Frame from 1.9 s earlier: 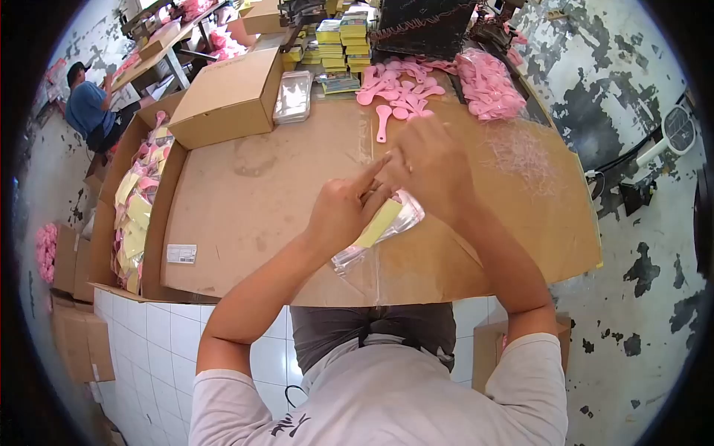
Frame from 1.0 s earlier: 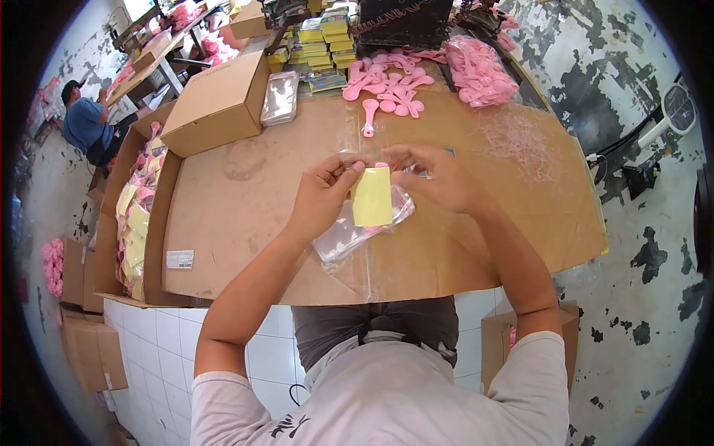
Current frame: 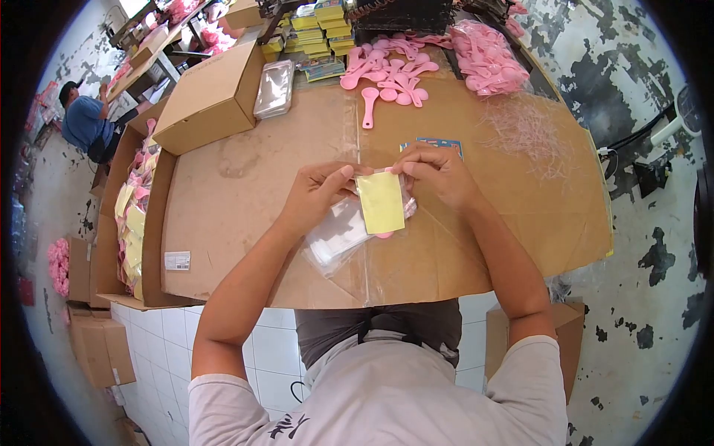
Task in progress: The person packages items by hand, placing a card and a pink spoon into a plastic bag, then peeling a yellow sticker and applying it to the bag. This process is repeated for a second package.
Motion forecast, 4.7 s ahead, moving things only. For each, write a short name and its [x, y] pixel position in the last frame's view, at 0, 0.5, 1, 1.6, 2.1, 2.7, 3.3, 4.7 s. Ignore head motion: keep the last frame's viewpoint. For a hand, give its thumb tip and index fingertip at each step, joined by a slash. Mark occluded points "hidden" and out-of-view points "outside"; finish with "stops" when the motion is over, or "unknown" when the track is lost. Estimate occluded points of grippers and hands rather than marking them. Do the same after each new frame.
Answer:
clear packet with card and pink spoon: [382, 203] [376, 193] [126, 147] hidden hidden hidden hidden hidden
pile of pink spoons: [387, 72] [387, 72] [387, 72] [380, 71] [368, 90] [365, 98] stops
stack of blue picture cards: [437, 147] [437, 147] [437, 147] [437, 147] [413, 165] [429, 173] stops
clear plastic bag: hidden hidden hidden hidden hidden [360, 220] [359, 205] [357, 210]
blue picture card with yellow back: hidden hidden hidden hidden hidden [438, 169] [439, 162] [407, 150]
left hand: [355, 177]/[369, 171] [361, 171]/[367, 159] [129, 175]/[141, 150] [242, 211]/[239, 200] [245, 209]/[242, 198] [368, 201]/[359, 180] [360, 180]/[357, 174] [365, 176]/[367, 177]
right hand: [403, 171]/[393, 172] [393, 192]/[381, 156] [413, 154]/[406, 138] [376, 73]/[391, 54] [363, 109]/[376, 88] [418, 136]/[414, 116] [458, 145]/[459, 140] [431, 141]/[425, 132]

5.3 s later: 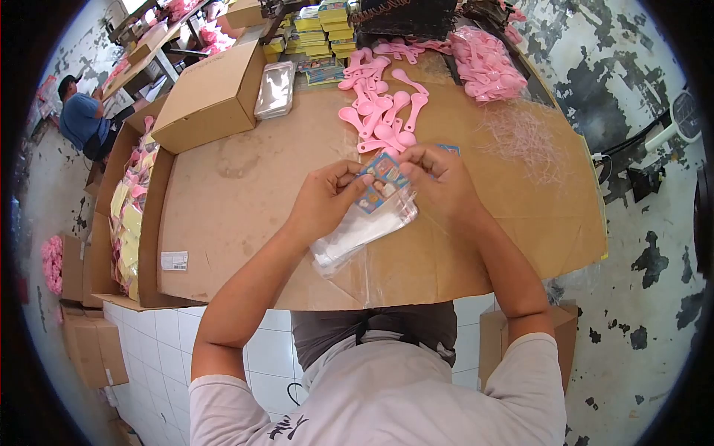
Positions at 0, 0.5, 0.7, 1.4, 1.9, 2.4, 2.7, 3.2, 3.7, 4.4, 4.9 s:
clear plastic bag: [365, 212] [362, 213] [360, 213] [361, 222] [368, 215] [379, 211] [372, 218] [372, 215] [374, 211] [383, 207] [387, 207]
blue picture card with yellow back: [379, 182] [363, 211] [361, 211] [360, 231] [370, 223] [378, 223] [371, 231] [371, 227] [373, 221] [383, 213] [387, 213]
pink plastic spoon: [415, 109] [412, 123] [422, 119] [379, 179] [374, 218] [378, 195] [376, 204] [371, 195] [375, 189] [370, 177] [372, 178]
left hand: [371, 181]/[376, 177] [368, 180]/[373, 177] [368, 178]/[373, 175] [371, 178]/[382, 177] [366, 176]/[380, 161] [374, 188]/[378, 155] [374, 193]/[375, 161] [371, 185]/[373, 160] [366, 175]/[372, 182] [363, 170]/[371, 159] [359, 170]/[371, 164]
right hand: [401, 170]/[397, 164] [415, 129]/[405, 117] [425, 123]/[416, 105] [395, 148]/[397, 135] [399, 180]/[390, 167] [400, 167]/[396, 153] [386, 165]/[384, 155] [466, 136]/[467, 142] [524, 133]/[525, 118] [403, 168]/[396, 162] [408, 175]/[400, 167]

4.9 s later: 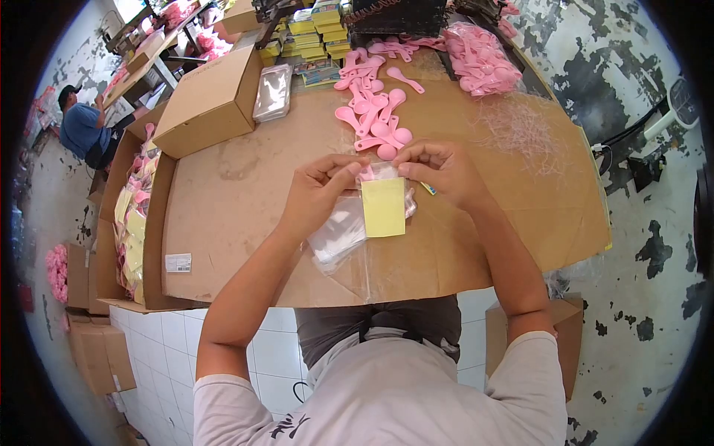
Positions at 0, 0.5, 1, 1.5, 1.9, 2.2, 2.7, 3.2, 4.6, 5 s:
clear plastic bag: [384, 202] [377, 188] hidden hidden hidden hidden hidden hidden hidden hidden
blue picture card with yellow back: [384, 207] [376, 194] hidden hidden hidden hidden hidden hidden hidden hidden
blue picture card with yellow back: hidden hidden [434, 164] [434, 165] [409, 155] [407, 153] [408, 159] [403, 163] [388, 185] [373, 187]
left hand: [355, 166]/[366, 160] [359, 167]/[366, 150] [131, 204]/[143, 178] [359, 180]/[350, 168] [362, 169]/[354, 150] [369, 178]/[360, 148] [369, 182]/[364, 149] [373, 185]/[369, 152] [372, 184]/[367, 153] [374, 192]/[375, 157]
right hand: [404, 170]/[396, 162] [396, 185]/[384, 154] [438, 162]/[435, 144] [441, 158]/[442, 146] [416, 148]/[417, 136] [416, 146]/[415, 135] [415, 148]/[413, 138] [411, 156]/[410, 144] [403, 172]/[400, 167] [391, 173]/[390, 167]

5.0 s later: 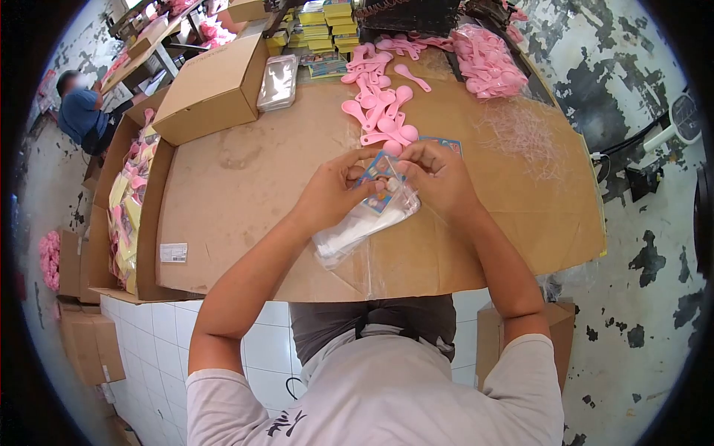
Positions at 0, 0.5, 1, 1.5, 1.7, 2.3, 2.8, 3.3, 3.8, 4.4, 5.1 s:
clear plastic bag: [365, 209] [354, 201] [359, 204] [362, 215] [361, 216] [369, 208] [367, 214] [372, 219] [371, 209] [379, 201] [385, 207]
blue picture card with yellow back: [379, 182] [364, 188] [368, 193] [366, 213] [364, 216] [368, 212] [368, 215] [374, 220] [372, 213] [381, 212] [385, 219]
pink plastic spoon: [396, 134] [398, 135] [407, 160] [406, 164] [411, 162] [446, 205] [435, 153] [413, 174] [385, 185] [381, 198] hidden
left hand: [381, 187]/[384, 152] [377, 173]/[374, 150] [382, 179]/[383, 161] [382, 182]/[387, 164] [382, 185]/[388, 162] [384, 184]/[386, 149] [388, 188]/[390, 152] [392, 198]/[398, 167] [384, 182]/[390, 156] [374, 170]/[383, 140] [383, 180]/[386, 146]
right hand: [399, 169]/[398, 163] [411, 142]/[412, 135] [428, 147]/[418, 142] [426, 130]/[403, 108] [433, 126]/[410, 108] [396, 172]/[398, 170] [458, 115]/[445, 104] [430, 125]/[409, 120] [418, 146]/[379, 118] [407, 166]/[406, 158] [398, 159]/[393, 147]

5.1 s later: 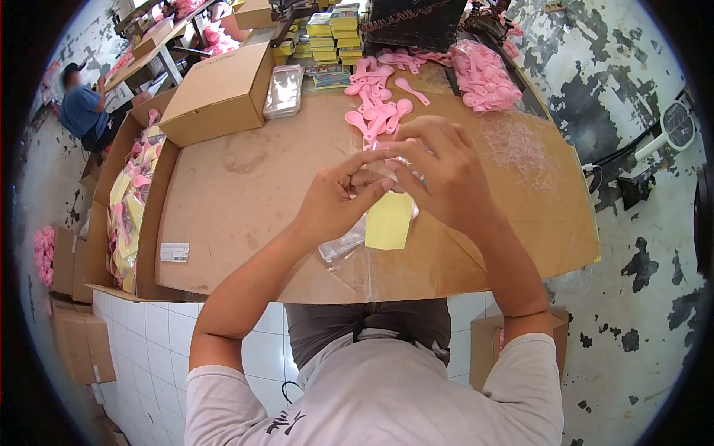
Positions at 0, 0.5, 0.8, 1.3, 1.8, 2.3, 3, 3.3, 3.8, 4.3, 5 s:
stack of blue picture cards: [449, 165] [449, 165] [449, 165] [449, 165] [449, 165] [449, 165] [449, 165] [449, 165] [449, 165] [445, 174] [434, 165]
clear plastic bag: [388, 210] [387, 215] [385, 209] [388, 203] [390, 196] [394, 202] [396, 205] [395, 204] [391, 198] [123, 130] hidden
blue picture card with yellow back: [388, 221] [385, 226] [384, 219] [388, 210] [390, 198] [394, 203] [396, 206] [395, 205] [390, 200] hidden hidden
pink plastic spoon: hidden hidden hidden hidden [384, 170] [390, 198] [398, 236] [397, 235] hidden hidden hidden
blue picture card with yellow back: hidden hidden hidden hidden hidden hidden hidden hidden hidden [449, 182] [435, 164]
left hand: [387, 185]/[390, 155] [390, 197]/[392, 169] [388, 180]/[395, 171] [383, 175]/[388, 170] [377, 171]/[384, 166] [375, 173]/[386, 169] [381, 181]/[387, 169] [379, 179]/[387, 168] [382, 189]/[389, 173] [130, 183]/[140, 161] [373, 195]/[364, 181]
right hand: [402, 166]/[398, 154] [426, 136]/[431, 130] [508, 135]/[505, 126] [404, 187]/[394, 169] [410, 174]/[403, 166] [417, 174]/[409, 173] [416, 176]/[412, 173] [414, 176]/[408, 166] [412, 197]/[400, 172] [455, 191]/[445, 150] [442, 170]/[445, 144]

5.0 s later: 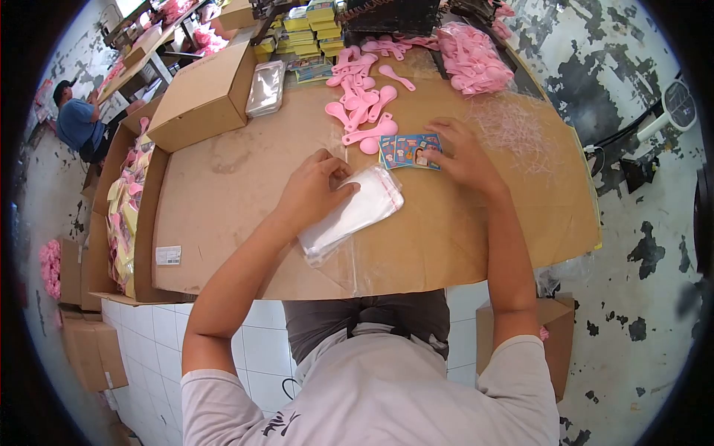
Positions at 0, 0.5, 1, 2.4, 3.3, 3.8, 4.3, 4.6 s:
stack of blue picture cards: [409, 152] [380, 152] stops
clear plastic bag: [350, 212] [342, 205] [345, 210] [340, 204] [354, 212] [351, 213] [360, 192] [360, 193]
blue picture card with yellow back: [419, 151] [415, 152] [391, 171] [344, 194] [357, 207] [344, 226] [362, 203] [362, 208]
pink plastic spoon: hidden hidden [368, 130] [356, 134] [380, 146] [351, 211] [377, 200] [362, 187]
left hand: [354, 188]/[345, 174] [353, 172]/[352, 158] [356, 174]/[355, 155] [349, 173]/[349, 150] [361, 183]/[367, 166] [357, 178]/[370, 166] [349, 180]/[350, 143] [354, 180]/[359, 149]
right hand: [427, 157]/[429, 130] [427, 149]/[426, 137] [404, 158]/[399, 143] [359, 129]/[356, 127] [392, 132]/[391, 101] [387, 144]/[370, 143] [379, 146]/[379, 135] [373, 154]/[373, 141]

